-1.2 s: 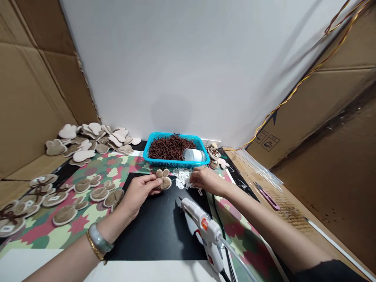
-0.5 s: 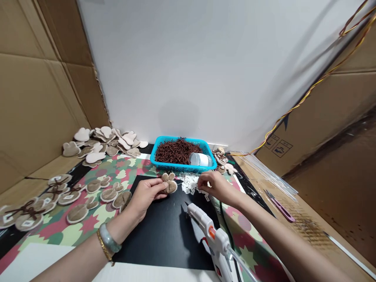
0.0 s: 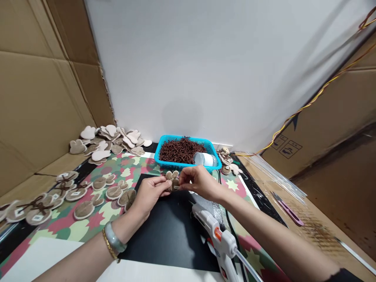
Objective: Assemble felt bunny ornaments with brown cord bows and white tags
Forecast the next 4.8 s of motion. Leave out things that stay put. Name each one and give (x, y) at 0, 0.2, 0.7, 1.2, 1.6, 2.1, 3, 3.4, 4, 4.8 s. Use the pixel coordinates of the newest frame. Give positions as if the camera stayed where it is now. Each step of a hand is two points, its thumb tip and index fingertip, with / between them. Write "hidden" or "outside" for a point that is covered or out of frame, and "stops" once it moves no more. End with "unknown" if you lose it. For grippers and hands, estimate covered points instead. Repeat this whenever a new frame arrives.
brown felt bunny: (173, 180) (173, 181) (174, 181) (174, 180) (172, 180) (169, 178) (161, 171) (160, 170) (168, 176) (170, 176)
small white tag: hidden hidden (176, 186) (176, 186) (175, 181) (172, 179) (164, 172) (163, 172) (173, 181) hidden
brown cord bow: hidden hidden hidden hidden hidden hidden hidden (178, 176) (170, 175) (171, 177)
left hand: (176, 181)/(176, 183) (176, 181)/(176, 183) (176, 182)/(177, 183) (178, 183)/(178, 179) (178, 185)/(176, 175) (175, 182)/(172, 172) (168, 172)/(164, 165) (168, 173)/(165, 165) (174, 179)/(173, 171) (176, 183)/(174, 172)
right hand: (181, 189)/(180, 187) (180, 191)/(181, 188) (182, 186)/(182, 185) (176, 187)/(185, 181) (186, 176)/(191, 176) (200, 186)/(198, 189) (179, 179)/(178, 179) (182, 175)/(184, 180) (180, 179)/(179, 181) (177, 180)/(179, 183)

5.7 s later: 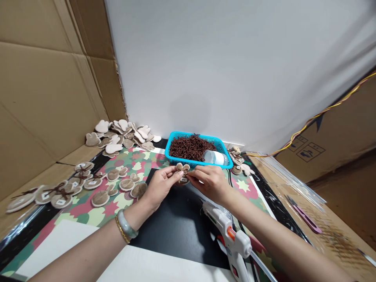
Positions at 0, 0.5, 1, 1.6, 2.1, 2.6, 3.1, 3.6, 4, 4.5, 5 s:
brown felt bunny: (183, 174) (182, 174) (181, 175) (178, 176) (89, 163) (89, 168) (90, 173) stops
brown felt bunny: (116, 173) (116, 173) (116, 173) (116, 173) (116, 173) (117, 173) (166, 176) (191, 183) (192, 182) (192, 182) (189, 179)
white hot glue gun: (229, 231) (229, 231) (229, 231) (229, 231) (229, 231) (228, 232) (259, 242) (236, 219) (233, 218) (234, 217) (237, 222)
left hand: (187, 172)/(188, 169) (186, 171)/(187, 171) (184, 170)/(186, 169) (183, 172)/(181, 171) (105, 162)/(103, 155) (115, 179)/(121, 172) (174, 181)/(173, 173) (199, 189)/(198, 179) (200, 190)/(200, 178) (197, 188)/(198, 180) (192, 183)/(196, 177)
right hand: (189, 174)/(191, 179) (188, 175)/(190, 180) (187, 176)/(188, 181) (237, 198)/(234, 199) unknown

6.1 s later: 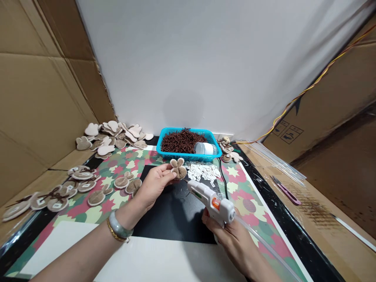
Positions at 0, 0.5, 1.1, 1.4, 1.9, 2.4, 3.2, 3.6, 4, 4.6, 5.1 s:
brown felt bunny: (178, 168) (176, 165) (177, 167) (178, 168) (178, 168) (178, 168) (177, 168) (178, 169) (176, 169) (160, 156) (160, 157)
small white tag: hidden hidden hidden hidden hidden hidden hidden (182, 172) (179, 171) (163, 158) (163, 158)
left hand: (181, 172)/(183, 166) (177, 168)/(178, 167) (178, 169)/(178, 168) (179, 170)/(178, 168) (179, 170)/(179, 169) (179, 169)/(179, 168) (179, 170)/(179, 169) (181, 171)/(180, 169) (181, 175)/(179, 166) (168, 160)/(164, 155) (166, 160)/(164, 156)
right hand: (206, 214)/(207, 220) (207, 226)/(211, 213) (215, 184)/(210, 183) (213, 182)/(212, 182) (215, 182)/(208, 179) (211, 180)/(208, 181) (188, 173)/(184, 177) (189, 172)/(187, 172) (183, 174)/(186, 169) (192, 171)/(190, 174) (182, 168)/(178, 170)

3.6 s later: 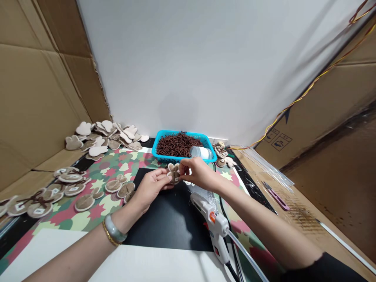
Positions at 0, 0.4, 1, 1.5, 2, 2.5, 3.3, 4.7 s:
brown felt bunny: (173, 173) (171, 173) (155, 160) stops
small white tag: (177, 176) (174, 175) (159, 162) stops
left hand: (177, 175)/(175, 174) (176, 180)/(175, 170) (163, 164)/(160, 159) (162, 164)/(160, 159) (161, 162)/(159, 160) (162, 162)/(159, 159) (163, 163)/(163, 159) (159, 163)/(159, 158)
right hand: (184, 177)/(182, 176) (178, 179)/(182, 174) (187, 175)/(185, 178) (177, 172)/(173, 173) (170, 170)/(167, 171) (171, 170)/(175, 173) (168, 166)/(170, 153) (169, 163)/(171, 163)

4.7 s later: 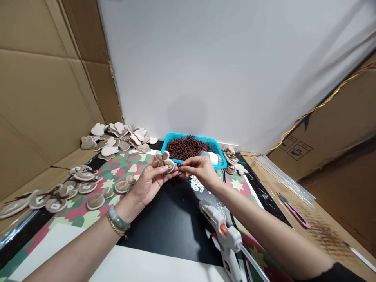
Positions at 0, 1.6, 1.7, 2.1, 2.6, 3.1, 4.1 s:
brown felt bunny: (165, 162) (157, 159) (156, 158) (156, 159) (156, 159) (168, 164) (171, 166)
small white tag: (169, 165) (161, 159) (160, 159) (159, 159) (159, 159) (171, 168) hidden
brown cord bow: hidden hidden hidden hidden (169, 172) (173, 165) (173, 166)
left hand: (169, 167)/(169, 162) (164, 161)/(161, 159) (163, 160)/(160, 159) (163, 160)/(160, 159) (163, 161)/(160, 158) (175, 169)/(173, 164) (177, 174)/(176, 166)
right hand: (179, 168)/(180, 168) (179, 172)/(174, 174) unknown

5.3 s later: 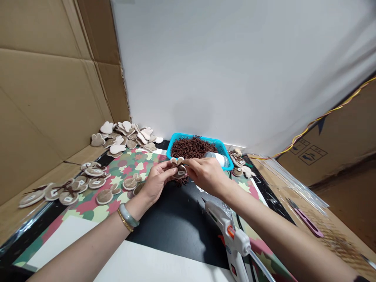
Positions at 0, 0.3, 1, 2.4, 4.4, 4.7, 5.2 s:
brown cord bow: hidden hidden hidden hidden hidden (178, 181) (198, 178)
left hand: (181, 168)/(181, 162) (181, 170)/(181, 162) (182, 169)/(184, 163) (178, 163)/(177, 157) (175, 182)/(174, 181) (177, 183)/(177, 186) (195, 178)/(191, 182)
right hand: (188, 165)/(187, 169) (181, 172)/(186, 174) (186, 170)/(187, 174) (220, 181)/(220, 184) unknown

